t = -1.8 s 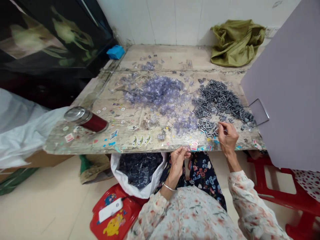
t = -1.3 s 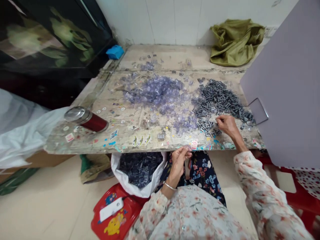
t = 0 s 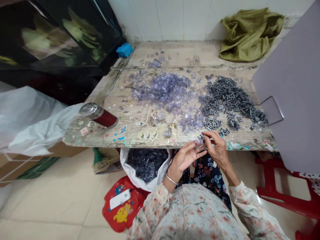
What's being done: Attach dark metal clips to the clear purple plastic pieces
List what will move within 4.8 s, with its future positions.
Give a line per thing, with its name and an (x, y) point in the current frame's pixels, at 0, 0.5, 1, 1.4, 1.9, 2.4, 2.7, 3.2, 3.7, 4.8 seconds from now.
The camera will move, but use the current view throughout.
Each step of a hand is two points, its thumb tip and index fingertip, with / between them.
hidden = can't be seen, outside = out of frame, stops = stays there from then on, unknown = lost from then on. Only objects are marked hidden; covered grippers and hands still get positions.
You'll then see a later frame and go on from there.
left hand: (196, 144)/(197, 143) (195, 141)/(195, 139) (193, 140)/(193, 138) (195, 137)/(195, 136) (193, 138)/(193, 137) (195, 137)/(194, 136) (198, 139)/(199, 136) (194, 139)/(194, 137) stops
right hand: (206, 138)/(202, 134) (205, 134)/(203, 130) (204, 140)/(200, 135) (205, 137)/(205, 133) (204, 139)/(204, 139) (205, 135)/(207, 137) (205, 135)/(205, 137) (204, 136)/(202, 134) (204, 137)/(204, 139) (211, 133)/(211, 124)

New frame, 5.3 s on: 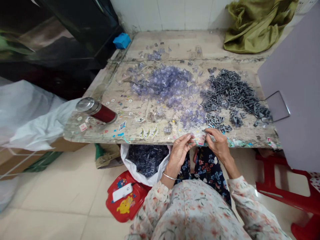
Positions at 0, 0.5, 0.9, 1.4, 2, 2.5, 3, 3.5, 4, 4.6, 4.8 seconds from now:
clear purple plastic piece: (195, 138) (195, 139) (197, 140) (195, 140) (194, 140) (190, 134) (185, 132) (186, 135) (188, 135) (186, 142) (186, 144)
dark metal clip: (204, 133) (206, 134) (198, 140) (196, 140) (194, 140) (190, 134) (186, 132) (187, 135) (189, 135) (186, 143) (187, 144)
left hand: (192, 136)/(192, 136) (197, 137)/(197, 139) (197, 140)/(199, 142) (195, 141)/(197, 142) (193, 139)/(197, 141) (189, 134)/(193, 136) (187, 132)/(189, 136) (186, 133)/(189, 137) (185, 138)/(191, 132) (185, 134)/(186, 137) (185, 135)/(185, 139)
right hand: (208, 136)/(203, 133) (209, 139)/(206, 136) (203, 149)/(197, 142) (200, 149)/(196, 142) (199, 149)/(194, 143) (197, 145)/(191, 138) (194, 143)/(186, 136) (194, 147)/(187, 140) (193, 146)/(189, 140) (194, 151)/(188, 150) (195, 153)/(189, 151)

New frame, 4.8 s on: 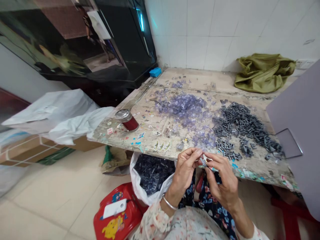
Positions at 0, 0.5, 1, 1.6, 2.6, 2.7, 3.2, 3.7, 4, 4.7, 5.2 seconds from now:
clear purple plastic piece: (203, 159) (205, 157) (205, 157) (206, 156) (205, 157) (206, 157) (206, 155) (206, 154) (203, 157) (201, 159) (171, 143)
dark metal clip: (203, 160) (206, 157) (206, 157) (206, 156) (206, 157) (206, 157) (206, 155) (206, 154) (204, 157) (201, 159) (171, 143)
left hand: (204, 151)/(202, 155) (204, 153)/(205, 157) (204, 155)/(207, 159) (204, 156)/(209, 157) (205, 157)/(210, 157) (205, 157)/(210, 157) (205, 158)/(210, 157) (204, 154)/(207, 153) (201, 159)/(205, 155) (198, 159)/(202, 157) (171, 145)/(172, 140)
right hand: (209, 170)/(205, 166) (212, 166)/(208, 160) (209, 167)/(207, 160) (210, 163)/(210, 152) (207, 163)/(205, 152) (208, 163)/(205, 153) (209, 162)/(206, 155) (210, 157)/(207, 154) (208, 159)/(204, 157) (206, 161)/(203, 161) (196, 148)/(197, 145)

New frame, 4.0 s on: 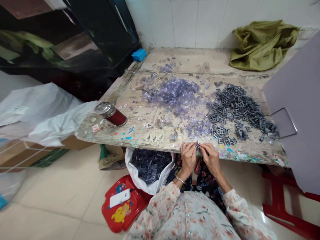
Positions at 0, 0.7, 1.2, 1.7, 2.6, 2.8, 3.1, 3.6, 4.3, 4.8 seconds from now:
clear purple plastic piece: (197, 145) (195, 148) (163, 135) hidden hidden hidden hidden hidden hidden hidden
dark metal clip: (198, 145) (195, 148) (163, 135) hidden hidden hidden hidden hidden hidden hidden
clear purple plastic piece: hidden hidden hidden (196, 135) (202, 147) (200, 149) (202, 150) (200, 150) (204, 151) (206, 155)
dark metal clip: hidden hidden hidden hidden hidden (225, 140) (215, 148) (211, 144) (205, 151) (206, 155)
left hand: (195, 147)/(199, 144) (192, 149)/(197, 145) (163, 136)/(164, 131) (190, 140)/(192, 140) (203, 146)/(202, 148) (202, 148)/(201, 150) (202, 149)/(202, 151) (201, 149)/(201, 150) (204, 149)/(205, 154) (206, 151)/(206, 157)
right hand: (202, 148)/(198, 145) (200, 150)/(197, 149) (190, 137)/(190, 134) (198, 135)/(197, 138) (221, 142)/(220, 141) (225, 141)/(222, 140) (218, 147)/(215, 146) (213, 147)/(208, 143) (211, 162)/(206, 152) (209, 161)/(206, 148)

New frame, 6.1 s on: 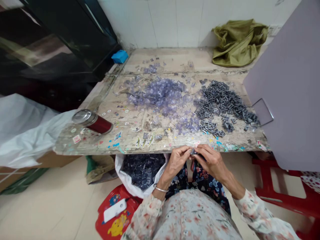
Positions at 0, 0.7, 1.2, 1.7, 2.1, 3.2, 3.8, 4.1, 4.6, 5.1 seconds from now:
clear purple plastic piece: (193, 152) (194, 143) (195, 145) (169, 140) (166, 138) stops
dark metal clip: (193, 152) (194, 143) (195, 145) (169, 140) (166, 138) stops
clear purple plastic piece: hidden hidden hidden hidden (188, 141) (192, 145) (195, 145) (196, 146) (194, 148) (193, 152)
dark metal clip: hidden hidden hidden hidden hidden (214, 125) (197, 145) (197, 146) (195, 148) (193, 152)
left hand: (194, 149)/(197, 153) (193, 144)/(196, 144) (192, 146)/(196, 147) (166, 140)/(169, 141) (183, 140)/(185, 139) (192, 142)/(192, 144) (196, 144)/(197, 150) (195, 144)/(197, 150) (194, 146)/(195, 152) (193, 151)/(195, 151)
right hand: (197, 155)/(193, 150) (198, 144)/(194, 144) (197, 145)/(195, 147) (185, 135)/(183, 134) (191, 138)/(190, 141) (213, 126)/(210, 125) (200, 153)/(196, 145) (201, 154)/(196, 146) (199, 155)/(195, 145) (196, 157)/(191, 147)

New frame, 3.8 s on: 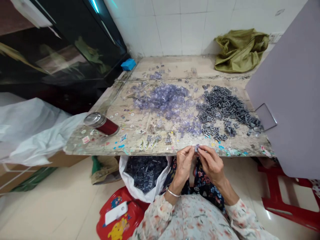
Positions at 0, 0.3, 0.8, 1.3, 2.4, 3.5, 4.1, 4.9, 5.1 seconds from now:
clear purple plastic piece: (196, 148) (196, 149) (195, 151) (194, 155) (198, 155) (199, 147) (167, 141) hidden hidden
dark metal clip: (198, 148) (197, 149) (196, 151) (194, 155) (199, 155) (199, 147) (167, 141) hidden hidden
left hand: (197, 147)/(198, 153) (196, 147)/(198, 153) (195, 149)/(196, 154) (193, 154)/(196, 154) (199, 153)/(200, 161) (196, 150)/(201, 145) (165, 143)/(168, 139) (189, 135)/(191, 134) (188, 135)/(189, 131)
right hand: (201, 156)/(197, 148) (202, 157)/(197, 149) (200, 158)/(195, 148) (197, 160)/(192, 150) (201, 159)/(197, 151) (202, 148)/(199, 147) (192, 137)/(192, 136) (195, 135)/(192, 138) (194, 136)/(191, 139)

